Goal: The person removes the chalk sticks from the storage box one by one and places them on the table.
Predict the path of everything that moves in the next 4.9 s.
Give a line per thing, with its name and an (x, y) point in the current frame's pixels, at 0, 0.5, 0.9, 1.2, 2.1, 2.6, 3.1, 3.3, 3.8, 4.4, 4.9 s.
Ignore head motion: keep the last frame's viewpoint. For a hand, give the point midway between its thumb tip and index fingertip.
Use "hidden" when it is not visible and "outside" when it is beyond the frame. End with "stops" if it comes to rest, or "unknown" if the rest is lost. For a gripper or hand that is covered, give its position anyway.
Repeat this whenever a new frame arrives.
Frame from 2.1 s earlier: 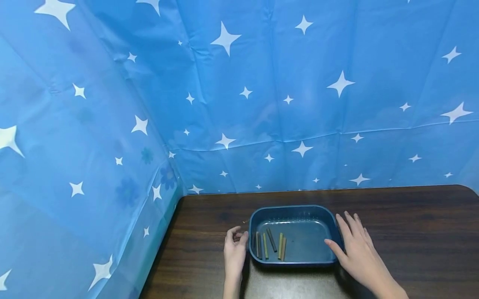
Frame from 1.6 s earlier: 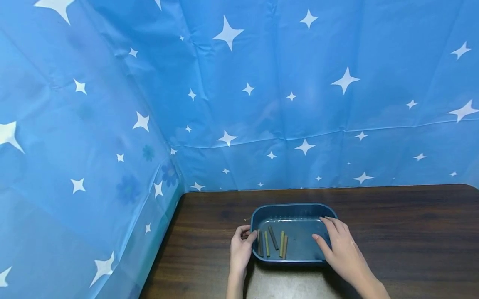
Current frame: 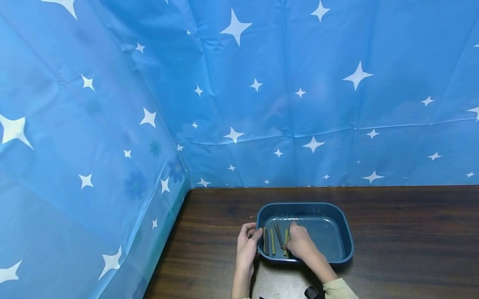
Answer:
tan-brown chalk stick: (286, 245) (284, 245) (291, 238) (296, 232) (358, 229) (376, 236) (382, 241) (382, 242) (383, 245) stops

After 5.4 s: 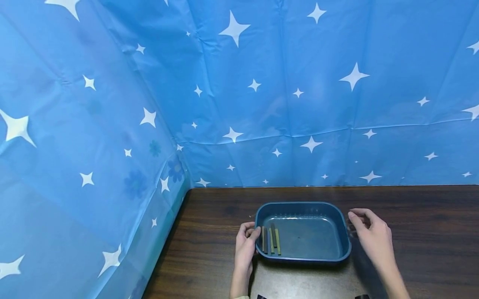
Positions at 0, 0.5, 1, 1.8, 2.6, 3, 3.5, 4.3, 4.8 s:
yellow-green chalk stick: (278, 241) (278, 241) (278, 241) (278, 241) (272, 240) (275, 238) (280, 229) (304, 219) (334, 217)
right hand: (337, 206) (302, 212) (282, 217) (268, 226) (262, 228) (265, 226) (269, 218) (293, 208) (320, 205)

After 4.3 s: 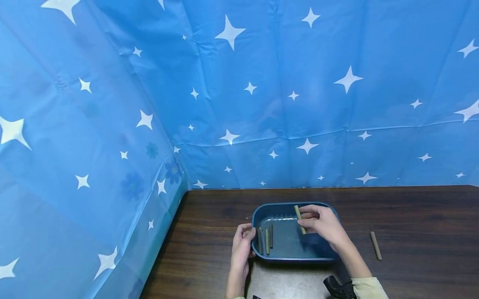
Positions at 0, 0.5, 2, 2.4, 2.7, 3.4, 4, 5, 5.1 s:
yellow-green chalk stick: (300, 220) (330, 218) (383, 243) (382, 245) stops
right hand: (289, 209) (316, 206) (365, 230) (365, 233) (367, 232) (366, 213) (340, 209) (292, 209) (287, 211)

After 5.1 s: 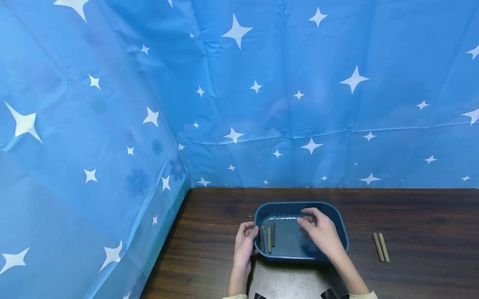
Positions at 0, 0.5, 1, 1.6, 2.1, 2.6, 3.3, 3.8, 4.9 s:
dark gray chalk stick: (273, 235) (273, 235) (273, 235) (270, 234) (268, 232) (267, 231) (266, 232) (269, 230) (290, 216)
right hand: (290, 210) (273, 219) (266, 223) (261, 224) (259, 224) (258, 225) (259, 224) (262, 222) (282, 206)

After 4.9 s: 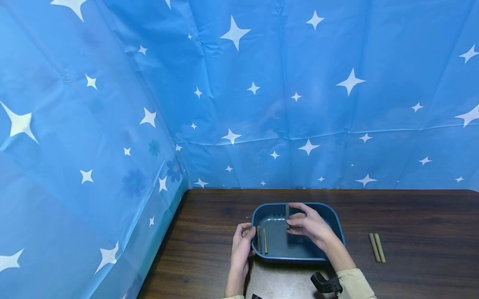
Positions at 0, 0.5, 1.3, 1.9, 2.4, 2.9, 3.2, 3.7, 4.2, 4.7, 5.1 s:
dark gray chalk stick: (287, 217) (301, 213) (327, 216) (346, 219) (363, 222) (377, 229) (382, 234) (386, 243) (384, 246) stops
right hand: (279, 207) (293, 202) (316, 203) (333, 207) (349, 210) (359, 218) (365, 223) (369, 232) (369, 234) (373, 226) (372, 217)

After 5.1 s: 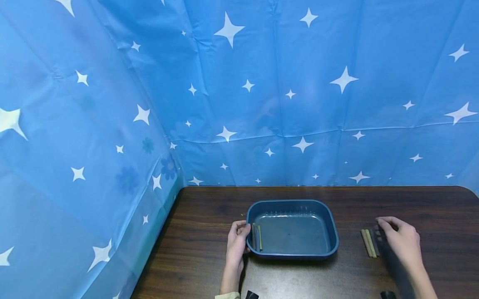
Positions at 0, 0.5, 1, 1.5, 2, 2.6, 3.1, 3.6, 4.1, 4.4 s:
right hand: (364, 213) (349, 206) (333, 203) (317, 204) (306, 206) (291, 212) (276, 217) (267, 221) (255, 222) (253, 222)

